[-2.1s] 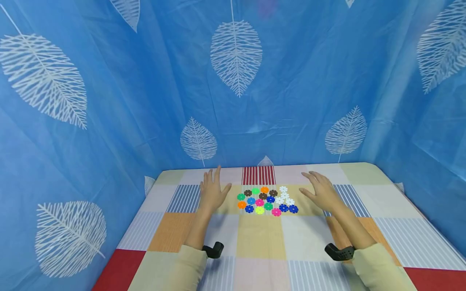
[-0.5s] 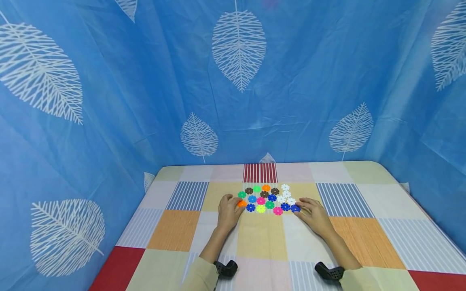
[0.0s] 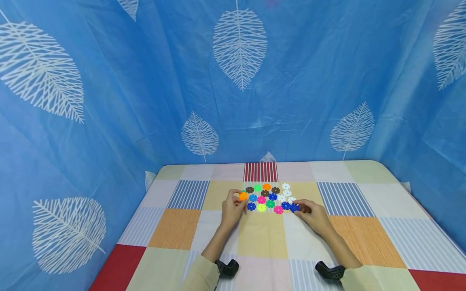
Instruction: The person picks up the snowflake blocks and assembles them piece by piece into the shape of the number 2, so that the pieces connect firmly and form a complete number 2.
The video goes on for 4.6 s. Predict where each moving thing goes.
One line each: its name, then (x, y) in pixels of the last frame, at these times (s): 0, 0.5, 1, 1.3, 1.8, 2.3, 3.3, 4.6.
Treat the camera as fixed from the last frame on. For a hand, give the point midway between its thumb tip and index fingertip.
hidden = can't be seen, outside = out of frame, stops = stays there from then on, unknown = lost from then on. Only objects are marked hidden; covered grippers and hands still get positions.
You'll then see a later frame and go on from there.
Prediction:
orange snowflake block: (243, 196) (263, 201) (265, 204) (265, 206) stops
dark blue snowflake block: (295, 207) (282, 201) (276, 205) (274, 207) (272, 210) (272, 211) (268, 205) (269, 205)
left hand: (247, 196) (266, 199) (267, 203) (267, 205) (267, 209) (266, 209) (265, 203) (270, 206)
right hand: (296, 208) (285, 202) (277, 206) (276, 209) (274, 212) (273, 213) (284, 203) (282, 203)

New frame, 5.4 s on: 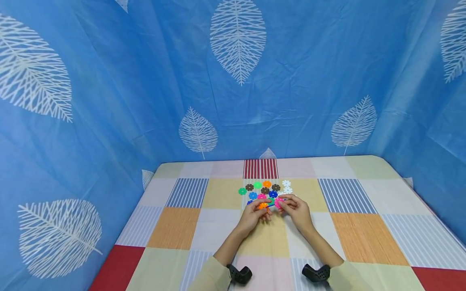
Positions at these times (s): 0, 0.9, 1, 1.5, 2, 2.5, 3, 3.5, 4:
orange snowflake block: (263, 206) (262, 207) (262, 206) (262, 207) (263, 207) (265, 216) stops
right hand: (281, 201) (279, 204) (279, 204) (279, 204) (281, 200) (280, 200) (292, 196) (288, 203) (283, 203)

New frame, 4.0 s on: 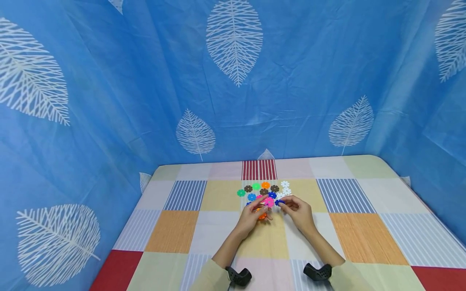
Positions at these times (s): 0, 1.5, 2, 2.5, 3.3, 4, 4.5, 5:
pink snowflake block: (269, 203) (268, 206) (268, 207) (268, 206) (263, 207) (260, 204) stops
dark blue snowflake block: (280, 202) (276, 208) (276, 208) (276, 207) (271, 206) stops
white snowflake block: hidden (293, 197) (293, 197) (293, 197) (293, 197) (292, 198) (283, 202) (276, 204)
right hand: (282, 204) (279, 209) (279, 210) (278, 209) (277, 207) (295, 198) (287, 200) (279, 202)

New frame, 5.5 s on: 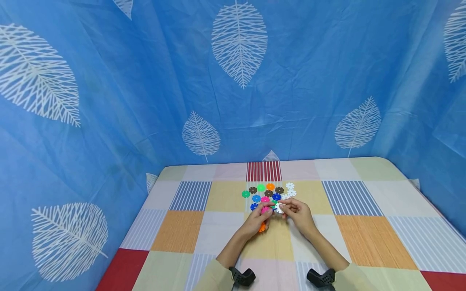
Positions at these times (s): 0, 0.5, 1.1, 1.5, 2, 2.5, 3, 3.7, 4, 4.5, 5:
white snowflake block: (280, 208) (279, 210) (278, 209) (276, 205) (270, 204) (272, 204) (270, 203) (271, 205) (272, 207) (267, 201) (266, 202)
white snowflake block: (285, 196) (285, 196) (285, 196) (285, 196) (285, 196) (286, 198) (283, 202) (279, 206) (279, 208) (273, 201) (272, 201)
left hand: (275, 209) (276, 210) (276, 208) (273, 203) (271, 203) (271, 202) (270, 201) (271, 203) (272, 204) (267, 200) (266, 199)

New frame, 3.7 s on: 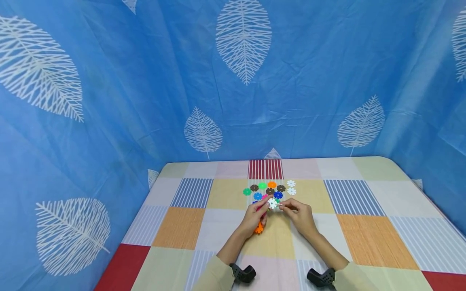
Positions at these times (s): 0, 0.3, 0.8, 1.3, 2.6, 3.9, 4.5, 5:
pink snowflake block: (260, 209) (260, 211) (261, 213) (260, 214) hidden (257, 220) stops
white snowflake block: (280, 204) (281, 205) (275, 198) (274, 198) (273, 198) (263, 200) hidden hidden
green snowflake block: (278, 202) (278, 202) (278, 202) (278, 202) (281, 198) (270, 196) stops
left hand: (273, 201) (273, 201) (268, 197) (268, 197) (269, 197) (266, 194) stops
right hand: (282, 208) (281, 208) (280, 198) (278, 202) (282, 199) (278, 194) (270, 208) (271, 208)

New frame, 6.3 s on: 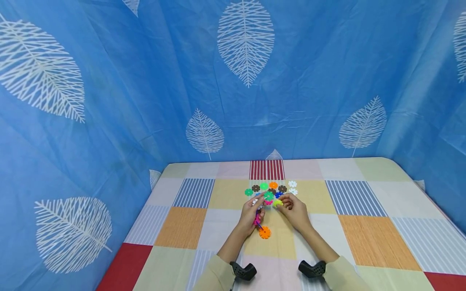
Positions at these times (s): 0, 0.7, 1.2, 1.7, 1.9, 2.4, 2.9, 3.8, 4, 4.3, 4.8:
pink snowflake block: (258, 221) (260, 222) (260, 225) (259, 224) (257, 225) (248, 223) (248, 226) stops
white snowflake block: hidden hidden hidden (261, 212) (258, 211) (249, 209) (248, 211) stops
green snowflake block: (269, 196) (271, 198) (272, 202) (270, 199) (267, 199) (256, 197) (256, 199) stops
yellow snowflake block: (277, 203) (280, 200) (278, 203) (277, 199) (274, 199) (264, 198) stops
left hand: (266, 195) (269, 197) (269, 199) (268, 197) (264, 196) (255, 194) (255, 196) (256, 195) stops
right hand: (279, 203) (282, 201) (281, 205) (280, 201) (278, 201) (271, 200) (270, 202) (277, 196) (275, 198) stops

